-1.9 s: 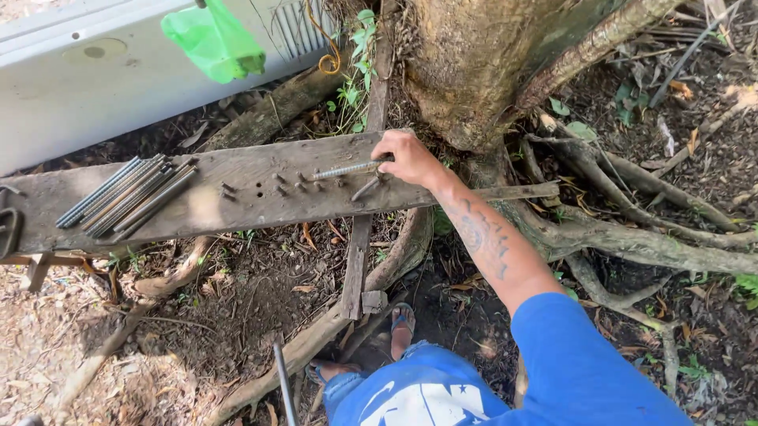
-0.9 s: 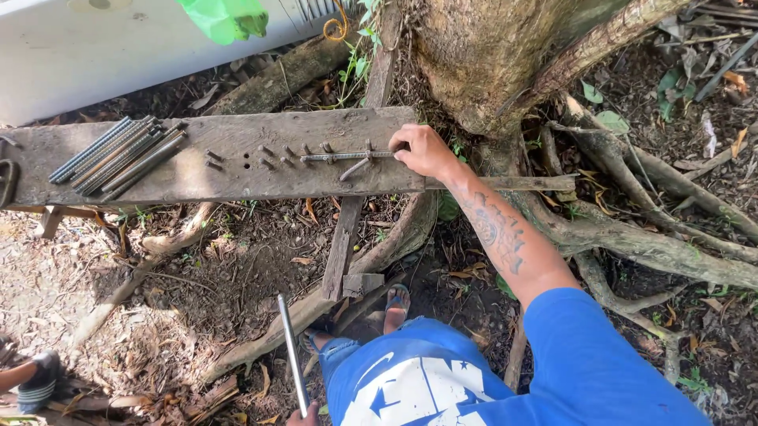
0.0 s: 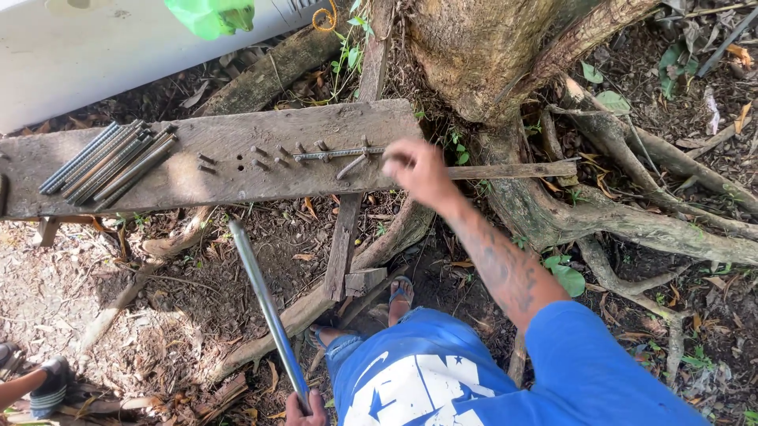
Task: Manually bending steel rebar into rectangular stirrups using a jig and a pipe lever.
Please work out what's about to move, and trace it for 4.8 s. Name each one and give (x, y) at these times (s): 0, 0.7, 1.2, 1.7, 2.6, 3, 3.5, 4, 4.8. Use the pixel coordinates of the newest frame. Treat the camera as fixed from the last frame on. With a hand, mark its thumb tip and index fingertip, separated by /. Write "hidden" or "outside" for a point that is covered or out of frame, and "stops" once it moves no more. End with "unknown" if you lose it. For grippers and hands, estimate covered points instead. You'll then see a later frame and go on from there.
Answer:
short steel rebar piece: (342, 153) (347, 140) (350, 136) (352, 139) (358, 142) (356, 138) (359, 136) (358, 137) (351, 122)
shiny steel pipe lever: (272, 322) (477, 141) (518, 188) (517, 148) (509, 140) (511, 146) (509, 139) (504, 155) (502, 158)
left hand: (312, 391)/(306, 393) (335, 143)/(339, 130) (334, 141)/(343, 133) (328, 150)/(342, 138) (346, 147)/(352, 137) (346, 145)/(352, 136) (349, 145)/(354, 136) (344, 146)/(352, 138) (365, 236)/(352, 203)
right hand: (385, 169)/(385, 165) (499, 191)/(494, 195) (502, 193)/(515, 193) (499, 159)/(511, 150) (496, 154)/(505, 135) (495, 162)/(504, 142) (492, 155)/(501, 135) (488, 170)/(494, 148) (590, 176)/(598, 182)

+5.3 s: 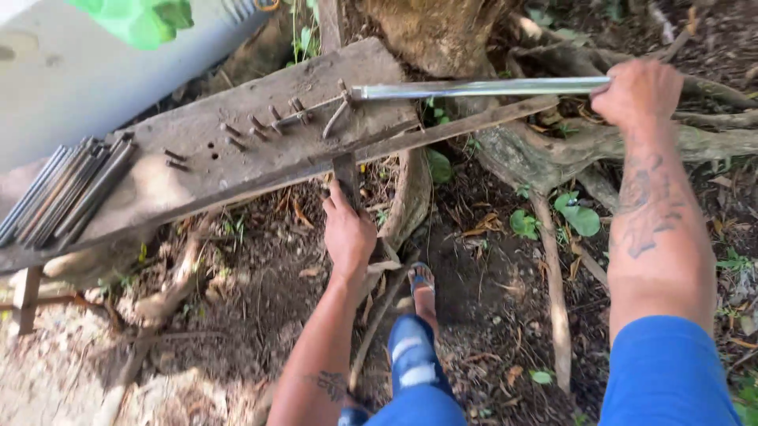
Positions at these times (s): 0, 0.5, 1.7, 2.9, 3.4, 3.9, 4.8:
shiny steel pipe lever: (497, 88) (442, 140) (437, 167) (442, 173) (444, 172) (438, 176) (355, 214)
left hand: (360, 212)/(329, 179) (342, 171)/(312, 138) (330, 200)/(302, 176) (499, 210)/(499, 214) (507, 210)/(505, 204) (497, 196)/(494, 212) (376, 258)/(366, 270)
right hand: (599, 90)/(607, 90) (513, 223)/(535, 233) (511, 249)/(530, 245) (522, 265)/(537, 257) (518, 253)/(501, 245) (509, 267)/(525, 276) (366, 304)/(373, 311)

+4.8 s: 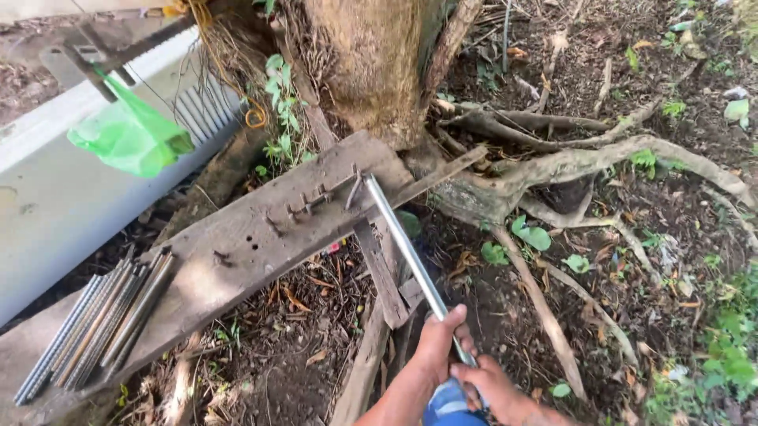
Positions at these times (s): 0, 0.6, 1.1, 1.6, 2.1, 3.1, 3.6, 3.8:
shiny steel pipe lever: (424, 282) (427, 277) (424, 276) (427, 304) (429, 288) (379, 277) (373, 290) (374, 297)
left hand: (463, 310)/(457, 325) (467, 296)/(463, 305) (465, 296)/(460, 308) (482, 373)/(478, 384) (495, 367)/(489, 378) (388, 374)/(382, 377) (369, 408)/(366, 395) outside/(357, 420)
right hand: (455, 369)/(463, 375) (463, 354)/(469, 363) (458, 352)/(467, 365) (463, 356)/(443, 341) (421, 307)/(424, 307) (363, 293)/(367, 295) (347, 321)/(355, 319) (343, 332)/(351, 336)

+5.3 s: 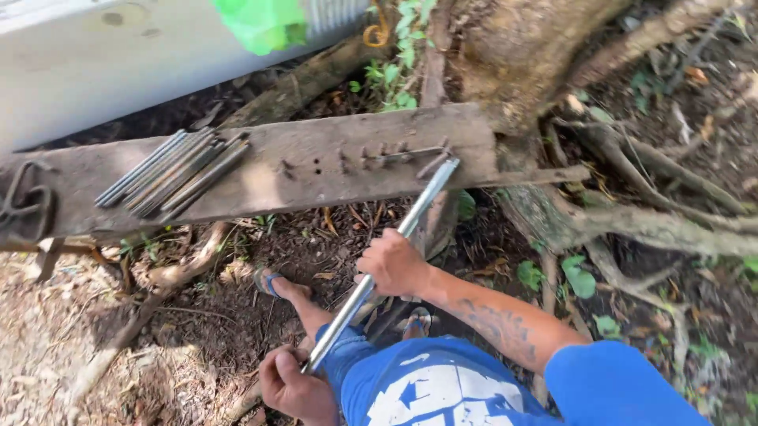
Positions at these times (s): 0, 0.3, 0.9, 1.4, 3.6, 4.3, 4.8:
shiny steel pipe lever: (379, 260) (381, 251) (391, 261) (380, 261) (387, 224) (393, 261) (388, 276)
left hand: (281, 354)/(289, 350) (258, 341)/(269, 339) (276, 344)/(285, 342) (280, 353)/(281, 350) unknown
right hand: (358, 279)/(374, 273) (358, 274)/(371, 271) (363, 300)/(363, 291) (360, 305)/(358, 290) (331, 272)/(337, 265) (341, 299)/(347, 294) (367, 345)/(358, 338)

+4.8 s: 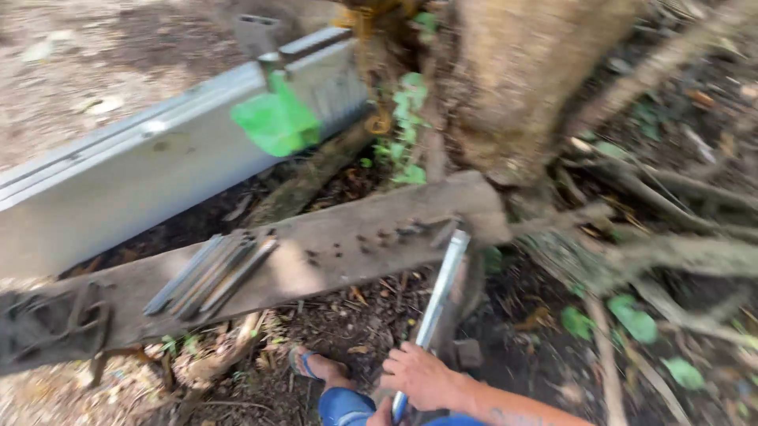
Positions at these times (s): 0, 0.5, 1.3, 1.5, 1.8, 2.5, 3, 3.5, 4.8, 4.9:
short steel rebar piece: (429, 226) (429, 226) (454, 198) (455, 199) (475, 192) (484, 181) (473, 197) (477, 213) stops
shiny steel pipe lever: (428, 325) (402, 335) (419, 334) (421, 335) (429, 335) (433, 332) (437, 339) (442, 360) (428, 316) (429, 315)
left hand: (409, 410)/(397, 391) (382, 411)/(377, 394) (406, 422)/(398, 405) (406, 420)/(400, 410) (412, 423)/(405, 413) (416, 419)/(407, 411) outside/(412, 418) outside (428, 410)/(420, 409) (427, 411)/(420, 409)
right hand: (404, 396)/(394, 387) (496, 239)/(496, 242) (489, 214)/(486, 197) (485, 218)/(487, 193) (498, 204)/(500, 187) (488, 194)/(477, 177) (488, 201)/(488, 181) (507, 209)/(505, 201) (514, 210)/(510, 204) (514, 210)/(509, 203)

